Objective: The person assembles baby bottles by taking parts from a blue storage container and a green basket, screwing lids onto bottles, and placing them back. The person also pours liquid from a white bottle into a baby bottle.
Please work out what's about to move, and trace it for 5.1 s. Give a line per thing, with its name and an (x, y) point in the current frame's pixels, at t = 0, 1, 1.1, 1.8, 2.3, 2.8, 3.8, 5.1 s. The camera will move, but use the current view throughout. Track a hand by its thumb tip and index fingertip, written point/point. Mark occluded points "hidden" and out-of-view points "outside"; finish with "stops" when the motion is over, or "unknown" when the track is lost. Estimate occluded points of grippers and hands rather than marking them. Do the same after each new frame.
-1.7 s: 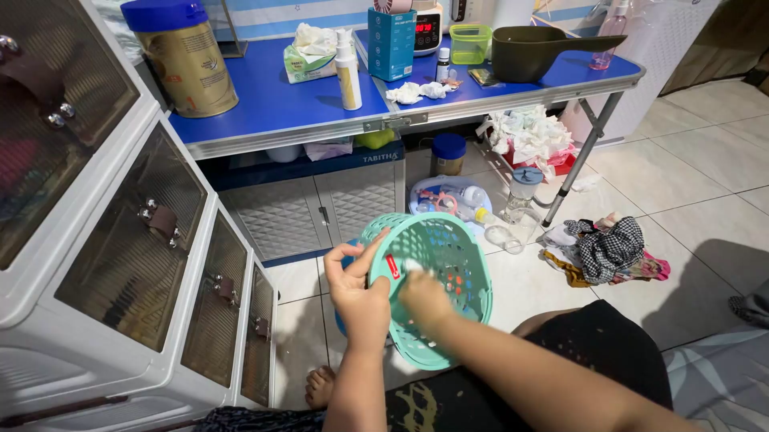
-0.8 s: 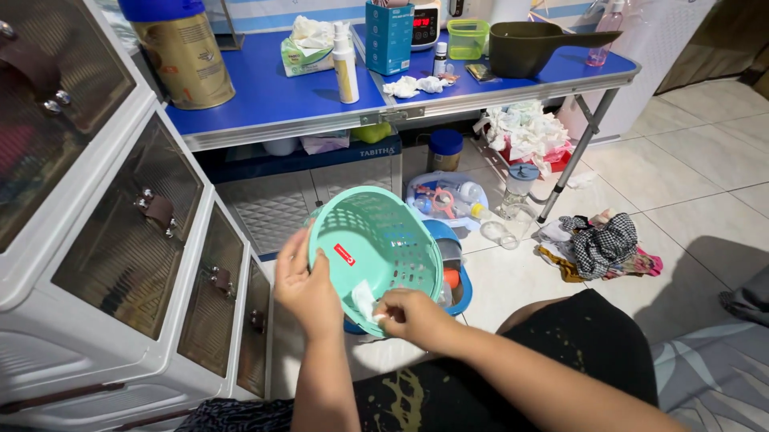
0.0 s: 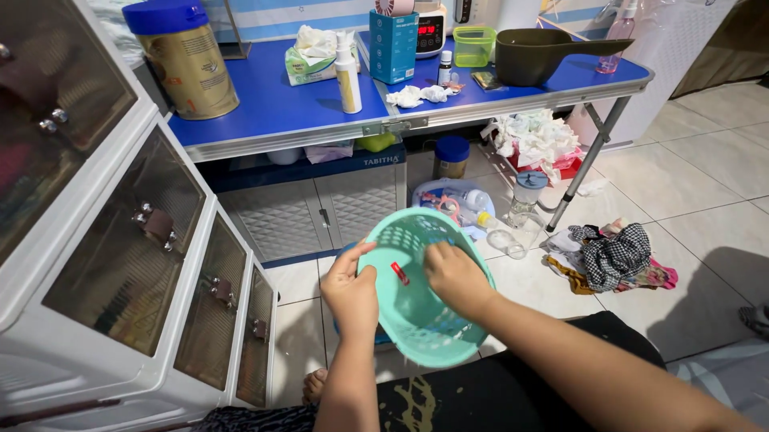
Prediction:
green perforated basket: (423, 286) (461, 287) (461, 287) (491, 240) (507, 283) (492, 270) stops
white wiping tissue: (389, 300) (410, 263) (418, 257) hidden hidden (531, 311) (471, 177) (457, 88)
clear lid of blue container: hidden hidden hidden (403, 259) (403, 265) (398, 265) (392, 246) (387, 251)
left hand: (372, 277)/(378, 247) (399, 258)/(397, 244) (398, 254)/(395, 242) (390, 244)/(381, 229) (402, 289)/(401, 253) (394, 273)/(386, 252) (384, 245)/(379, 248) (366, 302)/(358, 296)
right hand: (434, 265)/(430, 266) (413, 248)/(409, 247) (418, 246)/(412, 246) (533, 230)/(537, 222) (537, 276)/(543, 278) (524, 299)/(530, 302) (464, 184)/(474, 183) (413, 306)/(397, 274)

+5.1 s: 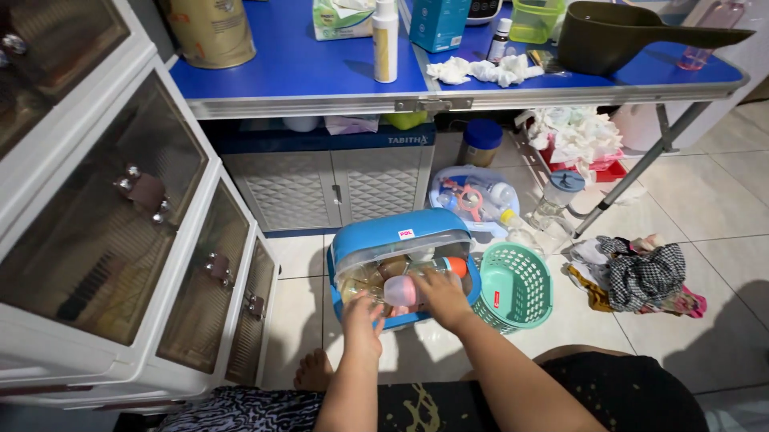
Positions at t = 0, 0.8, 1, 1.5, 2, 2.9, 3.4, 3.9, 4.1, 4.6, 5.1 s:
frosted baby bottle body: (430, 289) (477, 286) (474, 299) (454, 326) (441, 295) (523, 195) (544, 169) (538, 166) (505, 178) (464, 266) (462, 283)
pink bottle top with clear cap: (400, 290) (469, 227) (451, 241) (415, 274) (417, 272) (385, 253) (381, 217) (389, 214) (394, 213) (427, 247) (433, 257)
left hand: (374, 299)/(365, 290) (375, 261)/(385, 253) (389, 263)/(398, 246) (426, 288)/(400, 245) (442, 293)/(396, 247) (401, 262)/(375, 257) (399, 233)/(375, 228) (408, 229)/(379, 224) (407, 228)/(379, 217) (444, 257)/(423, 233) (438, 277)/(403, 232)
right hand: (422, 309)/(410, 272) (485, 271)/(464, 261) (476, 276)/(447, 269) (442, 305)/(424, 300) (424, 320)/(431, 274) (513, 217)/(537, 190) (518, 182)/(510, 169) (516, 180)/(508, 165) (497, 190)/(523, 175) (460, 287)/(458, 246) (444, 301)/(455, 258)

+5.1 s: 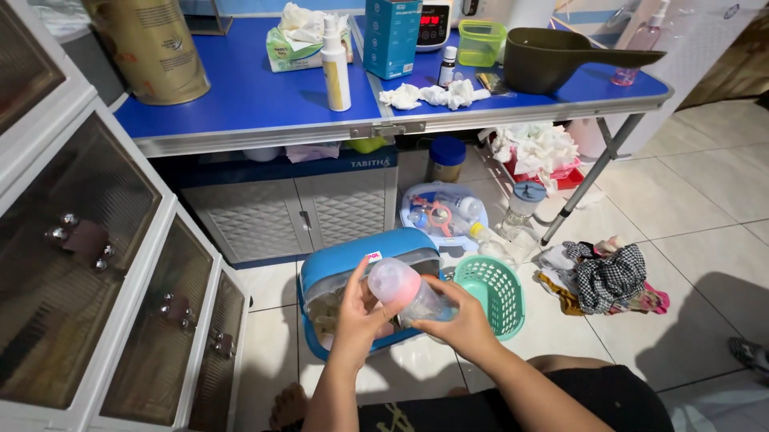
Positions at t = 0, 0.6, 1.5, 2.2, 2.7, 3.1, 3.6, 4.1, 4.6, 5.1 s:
frosted baby bottle body: (428, 305) (425, 315) (478, 277) (469, 291) (471, 285) stops
pink bottle top with clear cap: (393, 282) (391, 297) (501, 253) (470, 276) (482, 270) stops
clear printed baby bottle body: (324, 313) (324, 313) (324, 313) (324, 313) (324, 313) (332, 317) (346, 320) (383, 302) (382, 292) (385, 298)
opaque pink bottle cap: (381, 328) (381, 328) (381, 328) (381, 328) (381, 328) (384, 319) (388, 308) (429, 286) (439, 277) (441, 276)
left hand: (401, 302)/(367, 258) (410, 315)/(389, 270) (392, 306)/(377, 284) (328, 309)/(316, 297) (324, 326)/(322, 321) (319, 325)/(310, 319) (325, 319)/(322, 316) (370, 295)/(365, 291) (375, 300)/(350, 281) (363, 286)/(375, 298)
right hand: (411, 325)/(420, 279) (413, 342)/(414, 301) (478, 262)/(514, 246) (475, 287)/(492, 272) (384, 313)/(388, 312) (351, 342)/(356, 320) (371, 331)/(361, 309) (408, 318)/(409, 269) (440, 264)/(433, 258) (427, 285)/(436, 267)

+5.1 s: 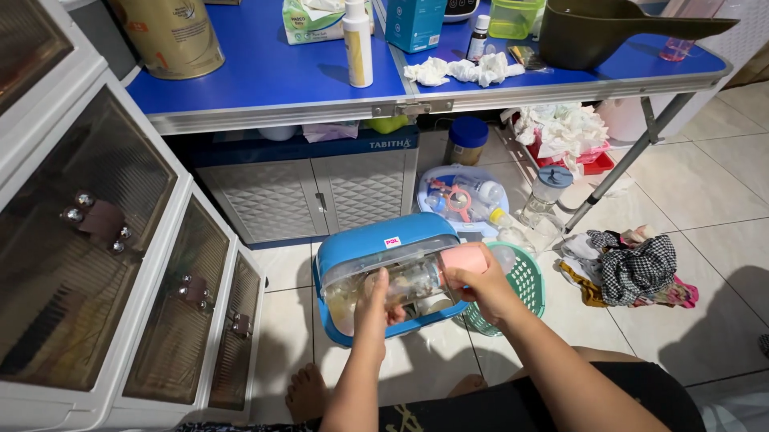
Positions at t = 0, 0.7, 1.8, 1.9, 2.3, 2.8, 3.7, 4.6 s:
clear printed baby bottle body: (406, 284) (420, 285) (467, 166) (463, 163) (478, 147) (479, 148) (405, 270) (397, 268)
opaque pink bottle cap: (464, 263) (476, 255) (566, 203) (567, 201) (569, 196) (568, 199) (488, 237) (468, 246)
left hand: (382, 270)/(394, 283) (391, 278)/(389, 276) (460, 172)/(429, 162) (461, 170)/(433, 160) (478, 167)/(457, 148) (474, 167)/(462, 146) (388, 265)/(392, 267) (381, 268)/(384, 268)
right hand: (448, 272)/(458, 253) (461, 265)/(466, 245) (550, 196)/(560, 200) (553, 193)/(564, 199) (553, 192)/(564, 198) (551, 192)/(563, 198) (486, 261)/(476, 222) (471, 271)/(464, 228)

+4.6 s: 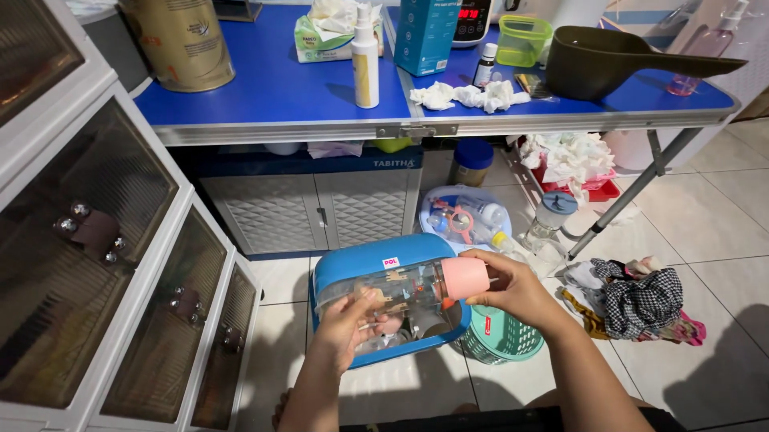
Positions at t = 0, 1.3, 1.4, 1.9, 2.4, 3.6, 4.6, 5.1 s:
clear printed baby bottle body: (390, 296) (427, 298) (443, 295) (525, 317) (512, 315) stops
opaque pink bottle cap: (465, 277) (488, 287) (504, 282) (540, 289) (526, 293) (528, 300) stops
left hand: (375, 294)/(378, 294) (413, 328)/(400, 278) (426, 336)/(407, 272) (421, 307)/(404, 281) (405, 299)/(399, 290) (341, 293)/(360, 307) (338, 313)/(341, 316) (345, 306)/(353, 300)
right hand: (467, 303)/(462, 257) (476, 270)/(474, 279) (487, 268)/(486, 273) (544, 296)/(545, 289) (527, 296)/(530, 287) (437, 315)/(420, 289) (361, 297)/(367, 308) (405, 352)/(407, 365)

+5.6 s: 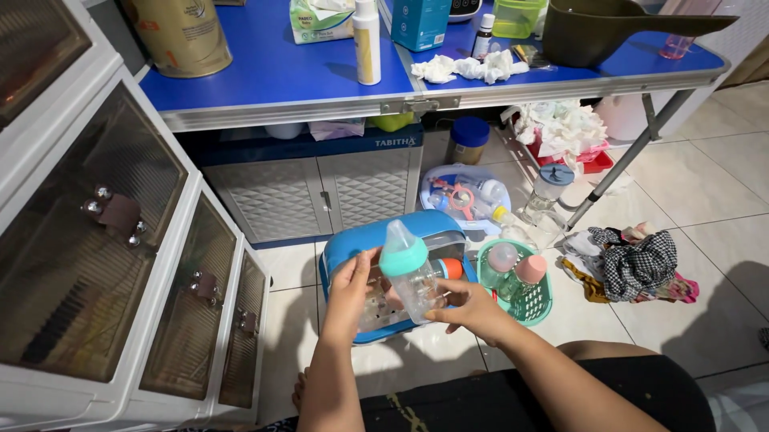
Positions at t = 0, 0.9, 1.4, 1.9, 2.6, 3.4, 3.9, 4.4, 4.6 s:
clear square baby bottle body: (418, 292) (424, 272) (401, 282) (405, 299) (447, 310) (453, 308) (475, 327) (468, 298) (464, 294)
teal bottle top with clear cap: (402, 250) (424, 222) (378, 236) (400, 243) (460, 277) (460, 275) (518, 237) (507, 246) (503, 245)
left hand: (368, 249)/(379, 246) (402, 266)/(399, 251) (403, 270)/(396, 254) (413, 292)/(407, 261) (474, 325)/(447, 291) (477, 319)/(444, 299) (505, 337)/(470, 315) (501, 314)/(470, 282) (497, 311)/(465, 274)
right hand: (427, 319)/(426, 286) (426, 293)/(429, 266) (407, 319)/(418, 274) (432, 310)/(433, 271) (462, 288)/(450, 264) (457, 276)/(450, 258) (521, 225)/(505, 217) (531, 214)/(486, 229) (529, 215)/(486, 225)

